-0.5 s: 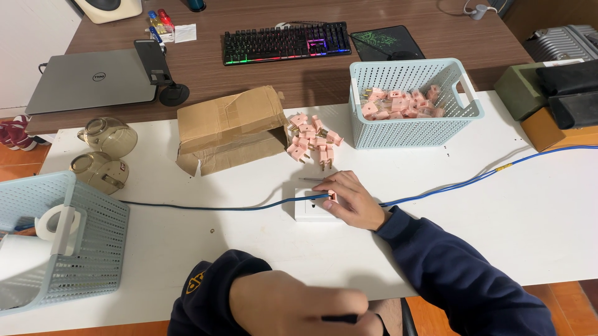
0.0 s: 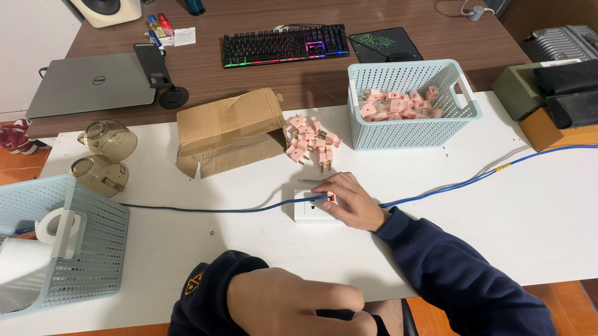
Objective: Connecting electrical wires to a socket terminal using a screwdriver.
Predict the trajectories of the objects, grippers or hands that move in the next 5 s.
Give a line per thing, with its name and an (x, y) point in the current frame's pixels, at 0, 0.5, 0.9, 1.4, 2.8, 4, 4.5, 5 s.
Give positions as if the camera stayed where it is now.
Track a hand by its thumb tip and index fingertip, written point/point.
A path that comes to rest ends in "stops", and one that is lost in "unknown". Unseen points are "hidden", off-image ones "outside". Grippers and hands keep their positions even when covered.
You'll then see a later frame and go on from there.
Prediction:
left hand: outside (361, 313)/(359, 313) (361, 313)/(358, 310) (363, 308)/(368, 306) (364, 315)/(367, 315) (356, 325)/(360, 316) (360, 329)/(364, 314) (364, 326)/(365, 312)

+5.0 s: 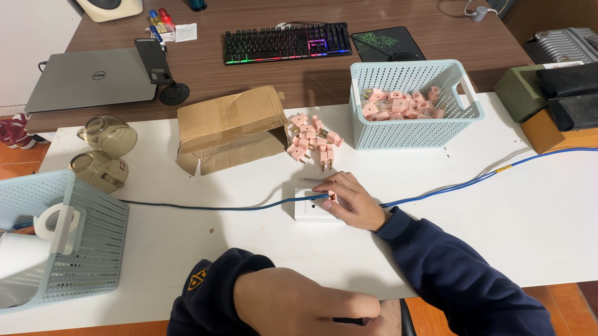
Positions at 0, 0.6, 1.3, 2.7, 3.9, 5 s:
left hand: (367, 327)/(368, 312) (365, 327)/(364, 310) (354, 314)/(344, 323) (350, 323)/(365, 321) (358, 330)/(352, 324) (363, 325)/(357, 320)

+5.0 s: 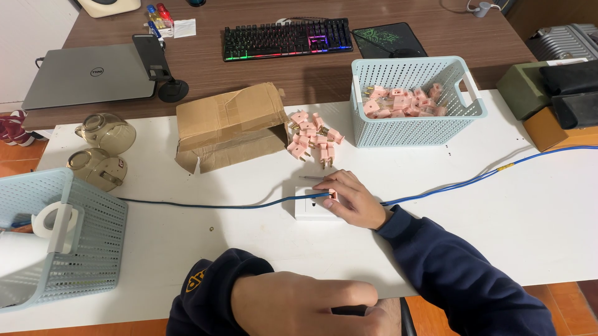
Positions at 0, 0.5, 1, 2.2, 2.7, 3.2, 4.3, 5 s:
left hand: (364, 325)/(359, 319) (369, 322)/(364, 317) (353, 335)/(355, 321) (313, 219)/(312, 181) (312, 218)/(314, 184) (312, 217)/(313, 185) (312, 217)/(308, 187) (301, 200)/(302, 194)
right hand: (325, 200)/(315, 188) (324, 200)/(315, 188) (324, 200)/(315, 189) (320, 201)/(317, 181) (320, 201)/(316, 184) (321, 201)/(315, 186) (323, 190)/(327, 188) (320, 208)/(321, 174)

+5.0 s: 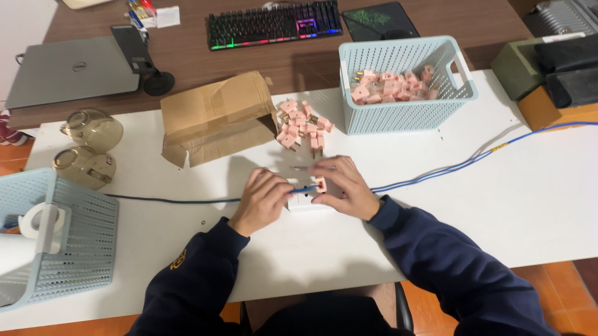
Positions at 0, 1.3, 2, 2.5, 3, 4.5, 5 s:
pink plug with blue cable: (320, 185) (287, 164) (291, 165) (295, 169) (301, 172) (302, 191) (302, 190)
white socket box: (306, 200) (353, 150) (346, 149) (341, 151) (346, 147) stops
left hand: (294, 196)/(294, 190) (254, 174)/(264, 175) (258, 174)/(268, 175) (262, 176)/(272, 177) (267, 178)/(277, 181) (307, 199)/(299, 187) (305, 199)/(305, 183)
right hand: (312, 204)/(312, 169) (350, 165)/(355, 134) (344, 164)/(347, 138) (342, 167)/(344, 141) (312, 188)/(313, 155) (310, 196)/(309, 195) (334, 175)/(337, 169)

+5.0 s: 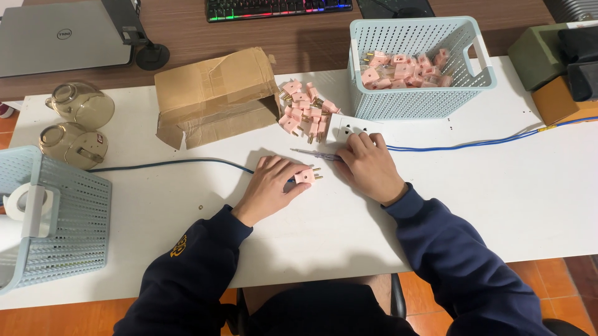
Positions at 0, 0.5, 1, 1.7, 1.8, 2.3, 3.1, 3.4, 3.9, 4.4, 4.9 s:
pink plug with blue cable: (306, 176) (307, 176) (308, 180) (305, 178) (305, 178) (313, 182) (322, 180) stops
clear-handled screwdriver: (322, 155) (345, 141) (313, 156) (297, 160) (298, 158) (305, 177) (323, 180) (338, 175) (338, 176) (333, 177) (332, 181)
left hand: (308, 185)/(309, 169) (309, 184)/(310, 169) (311, 186)/(307, 175) (312, 186)/(306, 175) (312, 187)/(306, 176) (316, 192)/(310, 181) (326, 189)/(320, 177) (328, 188)/(319, 175) (323, 189)/(320, 176) (321, 188)/(318, 179) (321, 190)/(317, 181)
right hand: (338, 162)/(343, 156) (350, 145)/(350, 132) (340, 164)/(329, 159) (313, 166)/(306, 155) (309, 165)/(305, 155) (321, 160)/(306, 152) (330, 163)/(319, 153) (334, 163)/(325, 150) (330, 168)/(324, 150) (331, 169)/(325, 153) (329, 173)/(322, 157)

